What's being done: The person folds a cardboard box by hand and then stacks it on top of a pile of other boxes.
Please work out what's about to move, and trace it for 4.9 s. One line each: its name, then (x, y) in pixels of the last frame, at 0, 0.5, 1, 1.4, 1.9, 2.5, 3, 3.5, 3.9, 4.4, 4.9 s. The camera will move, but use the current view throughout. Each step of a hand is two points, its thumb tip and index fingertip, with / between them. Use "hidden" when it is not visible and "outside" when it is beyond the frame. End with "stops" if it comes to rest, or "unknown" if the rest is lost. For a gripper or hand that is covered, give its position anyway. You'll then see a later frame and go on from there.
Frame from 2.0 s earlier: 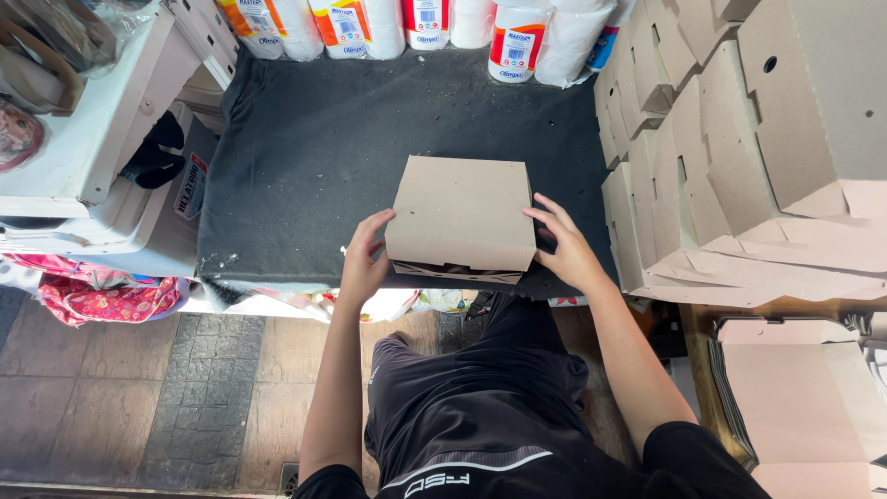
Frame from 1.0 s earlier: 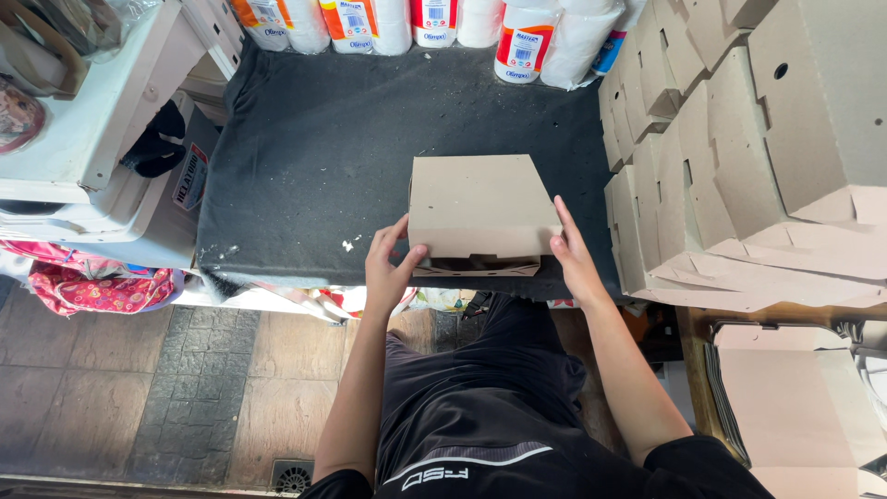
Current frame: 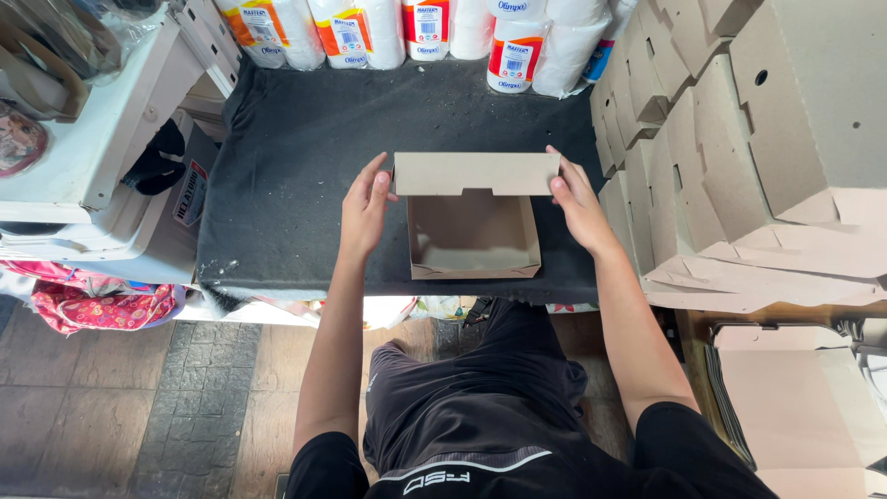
brown cardboard box: (474, 208) (472, 219) (469, 219) (471, 219) (471, 221) (473, 220) (473, 220) (472, 221) (477, 216) (487, 179) (555, 197)
left hand: (382, 173)/(384, 155) (400, 232)/(398, 217) (419, 261)/(402, 245) (420, 270)/(405, 259) (417, 268)/(405, 261) (416, 269)/(405, 260) (413, 268)/(406, 262) (420, 273)/(407, 262) (413, 279)/(404, 262) (376, 263)/(379, 228) (380, 220)/(408, 191)
right hand: (554, 177)/(550, 150) (544, 236)/(542, 200) (533, 246)/(540, 217) (530, 255)/(541, 238) (528, 261)/(538, 242) (529, 260)/(536, 248) (533, 261)/(538, 249) (527, 270)/(534, 254) (536, 288)/(535, 255) (553, 300)/(579, 215) (633, 277)/(615, 275)

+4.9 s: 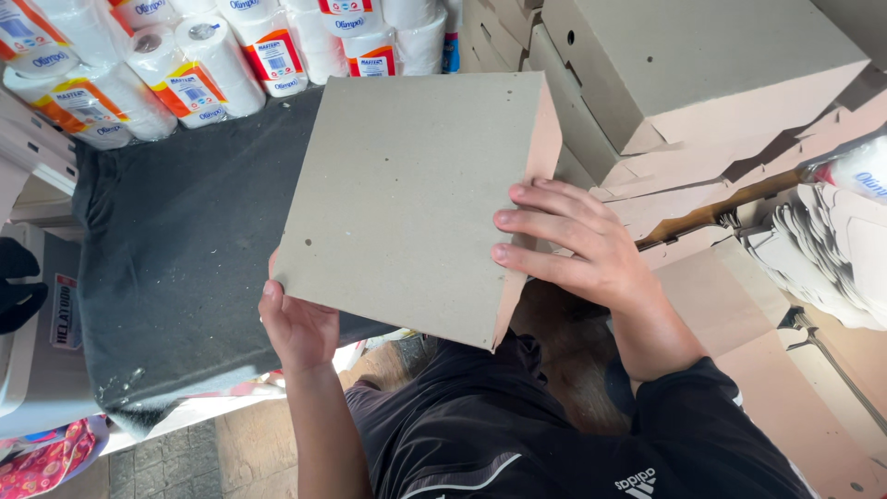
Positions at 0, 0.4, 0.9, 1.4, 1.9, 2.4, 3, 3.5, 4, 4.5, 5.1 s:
brown cardboard box: (416, 205) (556, 136) (730, 47) (725, 50) (633, 38) stops
left hand: (266, 278)/(289, 239) (320, 261)/(328, 189) (401, 282)/(418, 246) (406, 285)/(422, 266) (385, 282)/(396, 274) (359, 283)/(369, 275) (335, 295)/(342, 283) (284, 320)/(314, 265) (385, 306)/(375, 272) (425, 287)/(380, 244) (396, 287)/(372, 270)
right hand: (510, 255)/(493, 258) (672, 238)/(670, 240) (787, 105)/(809, 51) (757, 128)/(802, 40) (633, 191)/(645, 175) (468, 227)/(458, 215) (463, 235)/(446, 235) (497, 208)/(444, 202) (434, 270)/(414, 253) (416, 270)/(413, 217) (426, 276)/(422, 248)

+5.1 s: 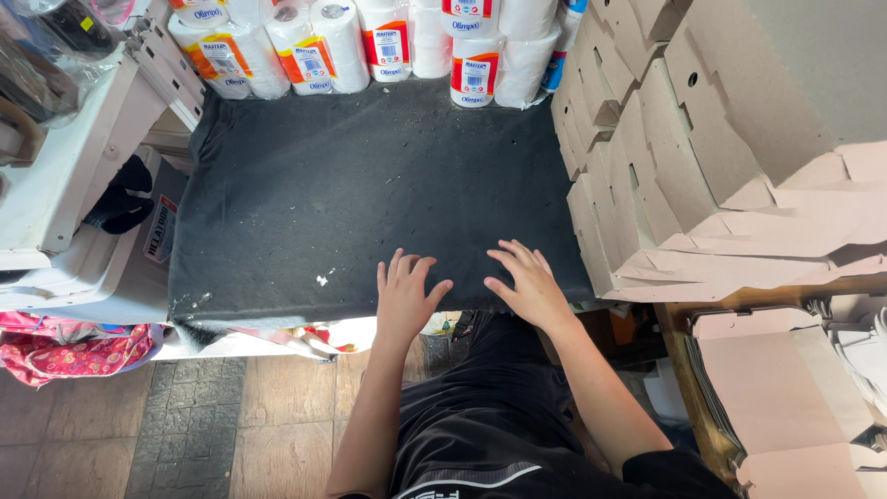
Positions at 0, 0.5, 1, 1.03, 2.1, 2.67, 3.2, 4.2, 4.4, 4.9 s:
left hand: (453, 285)/(434, 263) (474, 278)/(465, 254) (493, 286)/(494, 259) (494, 286)/(494, 259) (497, 287)/(499, 260) (495, 293)/(499, 264) (491, 293)/(496, 264) (496, 286)/(500, 258) (492, 282)/(496, 257) (490, 281)/(493, 258)
right hand: (485, 281)/(487, 253) (506, 291)/(506, 271) (522, 308)/(523, 287) (523, 310)/(523, 289) (566, 412)/(574, 414) (547, 422)/(568, 414) (541, 438)/(579, 418) (551, 418)/(558, 418) (557, 423)/(548, 428) (543, 358)/(547, 352)

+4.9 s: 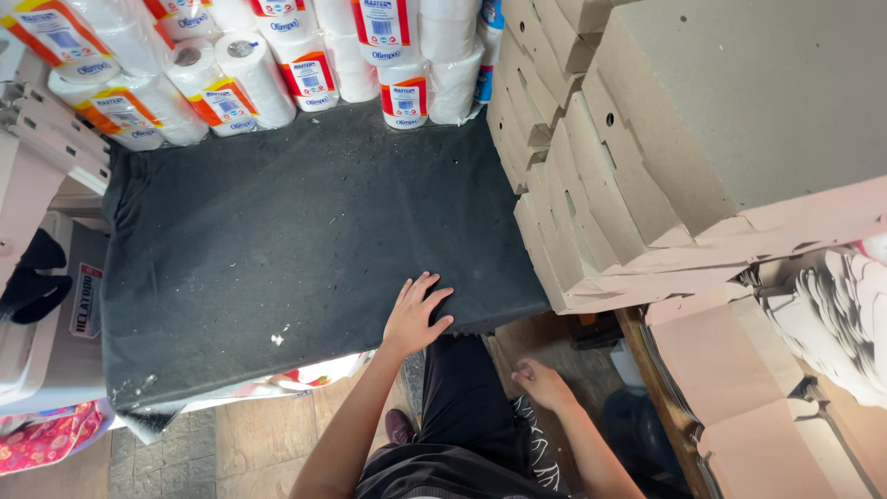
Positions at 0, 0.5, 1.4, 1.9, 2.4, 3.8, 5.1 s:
left hand: (451, 315)/(451, 290) (446, 315)/(447, 294) (438, 305)/(435, 287) (430, 301)/(429, 287) stops
right hand: (514, 374)/(516, 365) (507, 407)/(496, 382) (507, 329)/(495, 319) (471, 269)/(465, 260) (470, 273)/(465, 271) (460, 285)/(464, 270) (459, 289)/(463, 274)

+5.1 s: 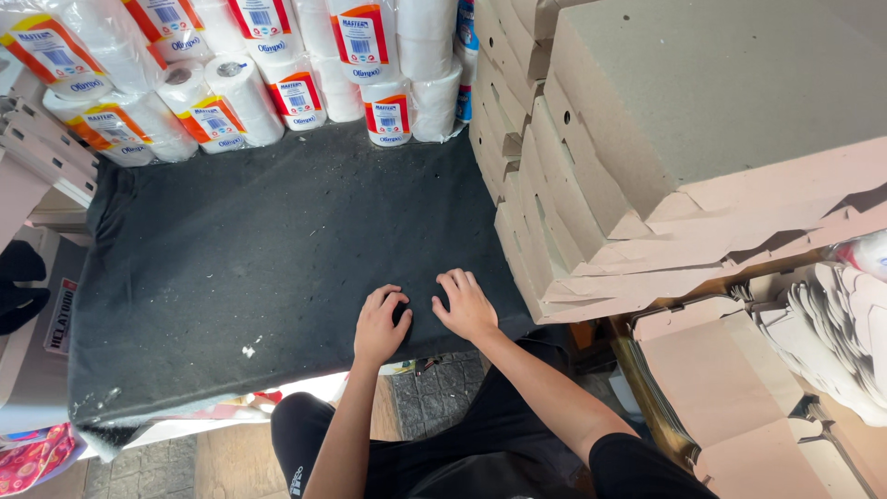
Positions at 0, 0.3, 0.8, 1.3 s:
left hand: (408, 311)/(405, 304) (413, 313)/(407, 303) (412, 310)/(407, 301) (326, 320)/(352, 290)
right hand: (435, 299)/(439, 284) (437, 297)/(440, 283) (438, 294)/(440, 281) (478, 267)/(459, 261)

